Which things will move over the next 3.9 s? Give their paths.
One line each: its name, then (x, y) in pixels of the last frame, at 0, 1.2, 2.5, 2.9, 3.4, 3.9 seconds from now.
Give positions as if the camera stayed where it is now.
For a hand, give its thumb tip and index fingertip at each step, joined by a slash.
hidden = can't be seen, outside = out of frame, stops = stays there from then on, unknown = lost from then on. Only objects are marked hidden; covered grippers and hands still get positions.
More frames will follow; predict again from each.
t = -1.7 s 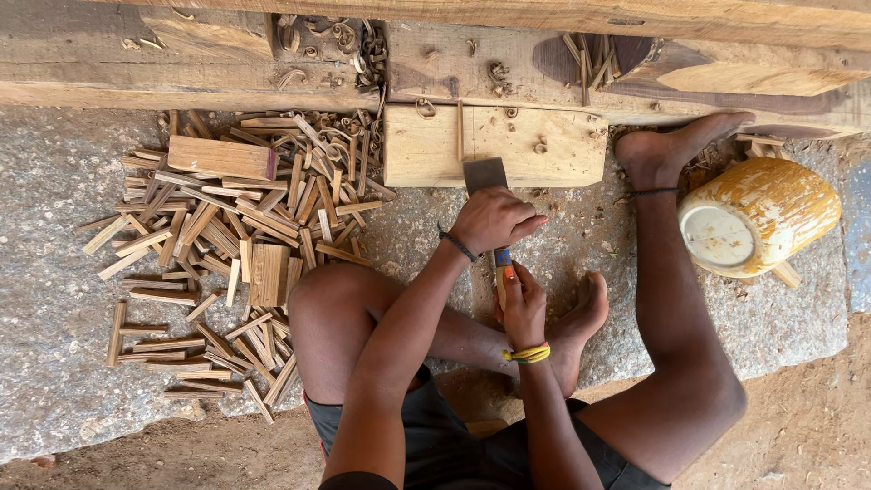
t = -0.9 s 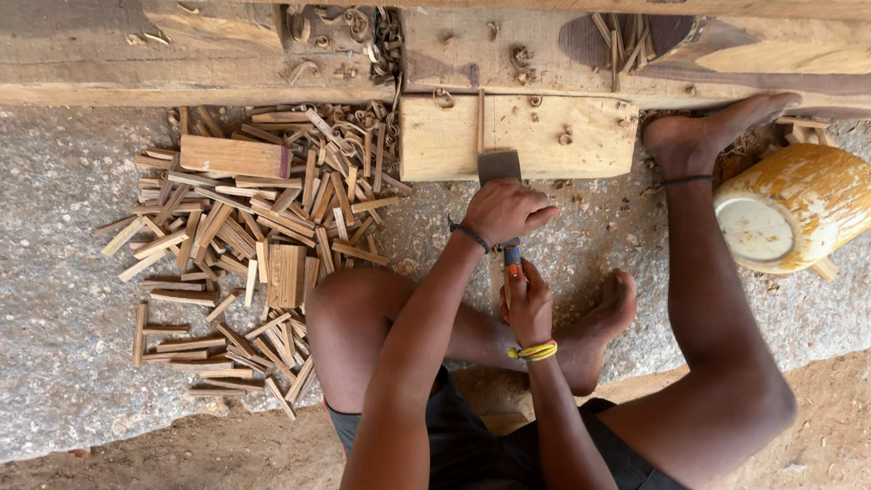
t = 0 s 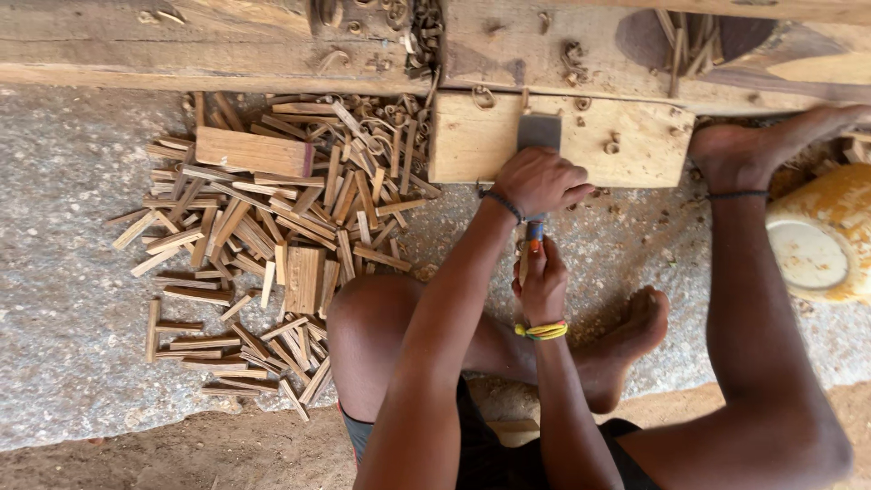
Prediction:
wide-bladed chisel with wooden handle: (535, 222) (548, 235) (553, 255) (541, 263) stops
thin light-brown wooden stick: (525, 109) (514, 129) stops
left hand: (590, 189)/(561, 187) (519, 166)/(507, 130) (556, 193)/(548, 143) (587, 263)/(563, 247) (586, 255)/(559, 244) (588, 254)/(559, 242)
right hand: (540, 244)/(523, 241) (551, 267)/(536, 264) (565, 291)/(548, 292) (557, 289)/(537, 294) stops

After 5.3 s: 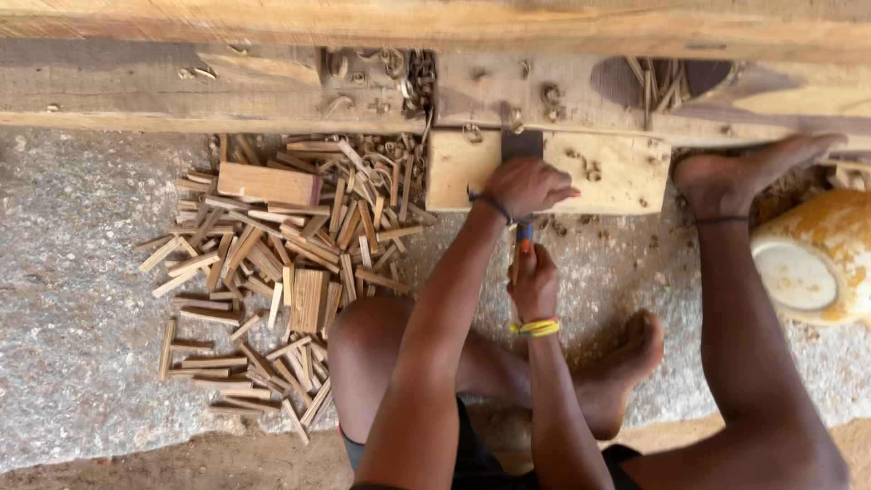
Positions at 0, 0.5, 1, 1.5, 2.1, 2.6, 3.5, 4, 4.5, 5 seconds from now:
wide-bladed chisel with wooden handle: (524, 222) (525, 232) (535, 282) (533, 283) (528, 262) (522, 221) (545, 261) (547, 270) (542, 274) (529, 278)
left hand: (574, 204)/(547, 205) (585, 213)/(562, 208) (583, 273)/(565, 265) (579, 266)/(555, 262) (576, 239)/(561, 235) (573, 193)/(551, 194) (510, 193)/(497, 159) (508, 192)/(499, 160) (523, 203)/(506, 142) (576, 270)/(550, 261)
right hand: (528, 252)/(513, 266) (536, 258)/(517, 262) (546, 310)/(529, 312) (542, 306)/(527, 316) (532, 287)/(519, 303) (523, 242)/(511, 261) (552, 297)/(538, 300) (555, 304)/(541, 307) (553, 307)/(538, 311) (542, 306)/(525, 308)

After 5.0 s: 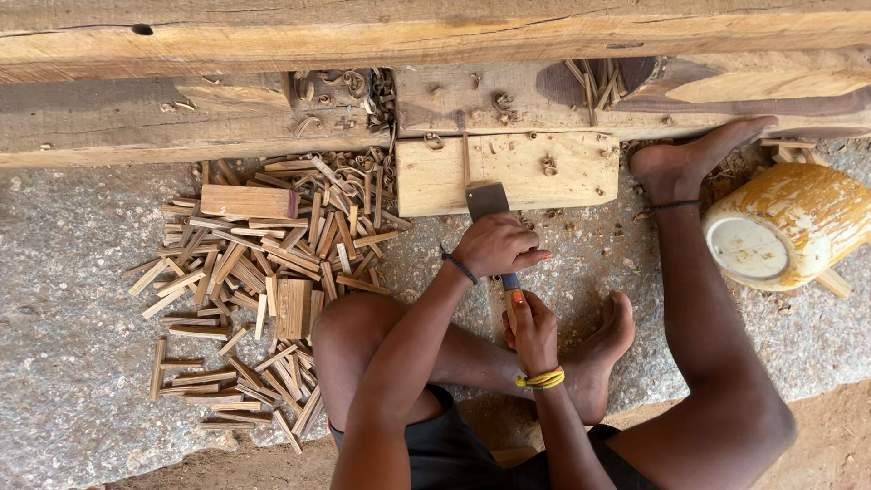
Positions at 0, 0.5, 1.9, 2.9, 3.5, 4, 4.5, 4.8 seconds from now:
wide-bladed chisel with wooden handle: (506, 269) (502, 269) (496, 225) (515, 266) (502, 259) (488, 258) (477, 232) (476, 223)
left hand: (548, 258)/(526, 254) (540, 243)/(531, 240) (524, 214)/(514, 196) (469, 193)/(462, 171) (506, 222)/(495, 175) (535, 232)/(521, 224) (528, 207)/(508, 201) (525, 197)/(503, 189)
right hand: (520, 294)/(505, 299) (509, 294)/(498, 306) (506, 240)/(488, 244) (524, 297)/(512, 308) (508, 288)/(497, 298) (491, 282)/(484, 296) (478, 250)/(472, 268) (474, 240)/(469, 251)

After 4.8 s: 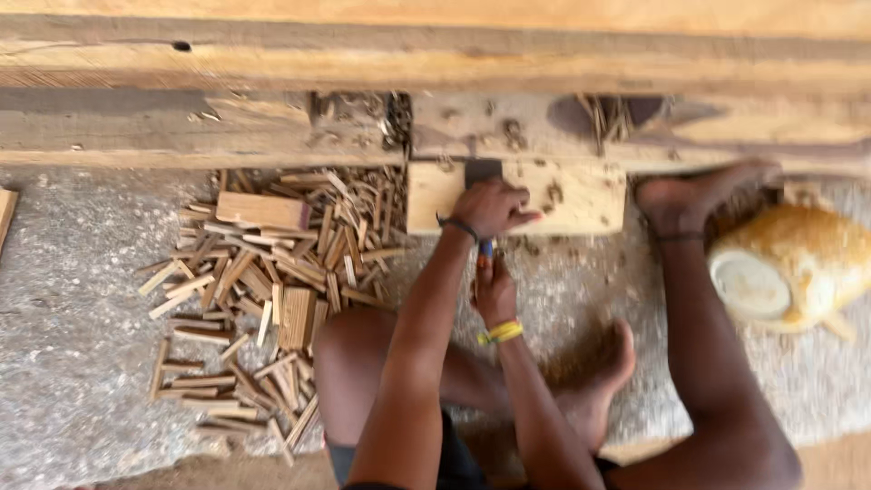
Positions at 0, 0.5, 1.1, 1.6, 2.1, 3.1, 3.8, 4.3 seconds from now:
wide-bladed chisel with wooden handle: (486, 241) (518, 258) (522, 277) (587, 295) (576, 301) (512, 316) (543, 308) (609, 312)
thin light-brown wooden stick: (474, 174) (479, 185) (477, 173) (406, 173) (487, 228) (486, 303) (517, 249) (528, 245)
left hand: (535, 217)/(514, 208) (492, 212)/(475, 176) (482, 198)/(459, 168) (396, 187)/(395, 183) (458, 242)/(460, 240) (473, 294)/(469, 288) (482, 256)/(473, 248) (488, 254)/(480, 244)
right hand: (483, 258)/(478, 270) (520, 281)/(508, 290) (528, 307)/(517, 316) (600, 328)/(586, 326) (576, 330)/(562, 333) (520, 355)/(509, 353) (552, 353)/(541, 350) (599, 343)/(581, 338)

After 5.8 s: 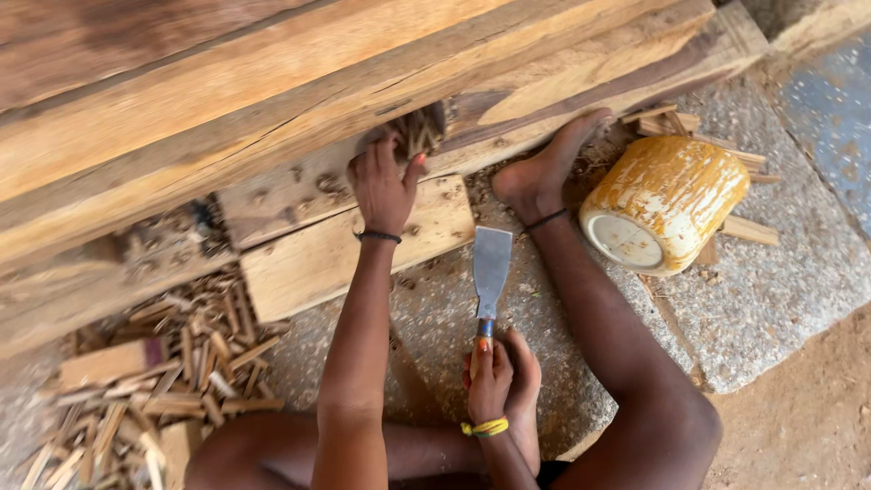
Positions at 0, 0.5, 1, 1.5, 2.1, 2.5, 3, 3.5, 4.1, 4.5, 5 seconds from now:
wide-bladed chisel with wooden handle: (486, 312) (489, 316) (485, 306) (499, 306) (501, 313) (490, 336) (595, 384) (836, 461) (857, 440) (866, 445) (832, 408)
left hand: (420, 157)/(392, 134) (439, 233)/(433, 210) (216, 304)/(202, 277) (256, 214)/(286, 205) (198, 427)/(172, 418) outside outside outside/(255, 482) (283, 450)/(249, 452) (378, 430)/(367, 406) outside
right hand: (485, 343)/(473, 350) (493, 347)/(479, 349) (488, 337)/(477, 342) (510, 334)/(493, 333) (513, 345)/(499, 342) (523, 367)/(502, 361) (604, 423)/(587, 417) (810, 476)/(771, 473) (836, 453)/(803, 454) (838, 459)/(806, 471) (808, 426)/(782, 438)

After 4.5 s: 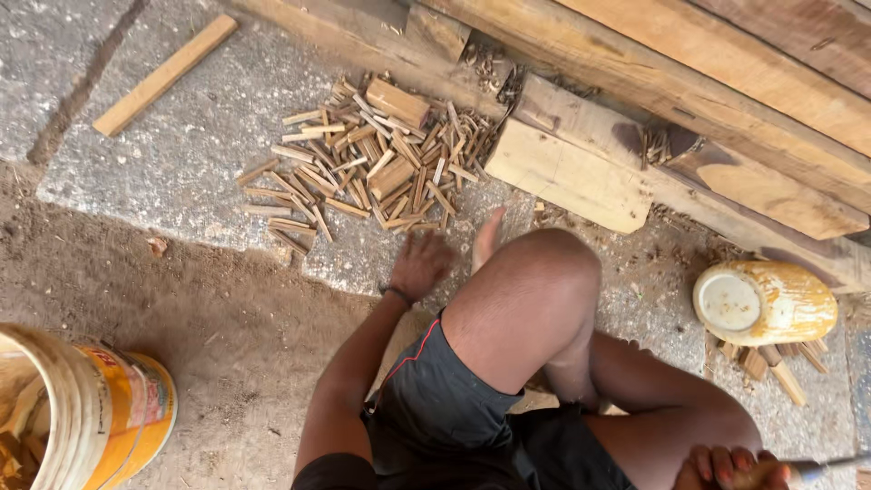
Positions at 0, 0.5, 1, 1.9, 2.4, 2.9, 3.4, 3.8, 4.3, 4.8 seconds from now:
wide-bladed chisel with wooden handle: (822, 465) (811, 438) (727, 311) (675, 366) (706, 380) (693, 364) (628, 290) (619, 247) (574, 235) (578, 235)
thin dark-brown wooden stick: hidden hidden hidden hidden hidden (582, 175) (567, 150) stops
left hand: (443, 269)/(451, 249) (380, 246)/(367, 225) (308, 202)/(304, 205) (329, 201)/(310, 192) (496, 180)/(506, 165) (576, 182)/(576, 168) (573, 160)/(558, 153) (574, 134)/(562, 126) (562, 178)/(565, 153) (561, 172)/(565, 144)
right hand: (789, 474)/(766, 466) (779, 449)/(761, 441) (707, 334)/(687, 329) (648, 376)/(637, 368) (664, 394)/(659, 389) (656, 372)/(651, 371) (605, 307)/(598, 310) (596, 262)/(593, 266) (556, 255)/(555, 259) (562, 258)/(575, 251)

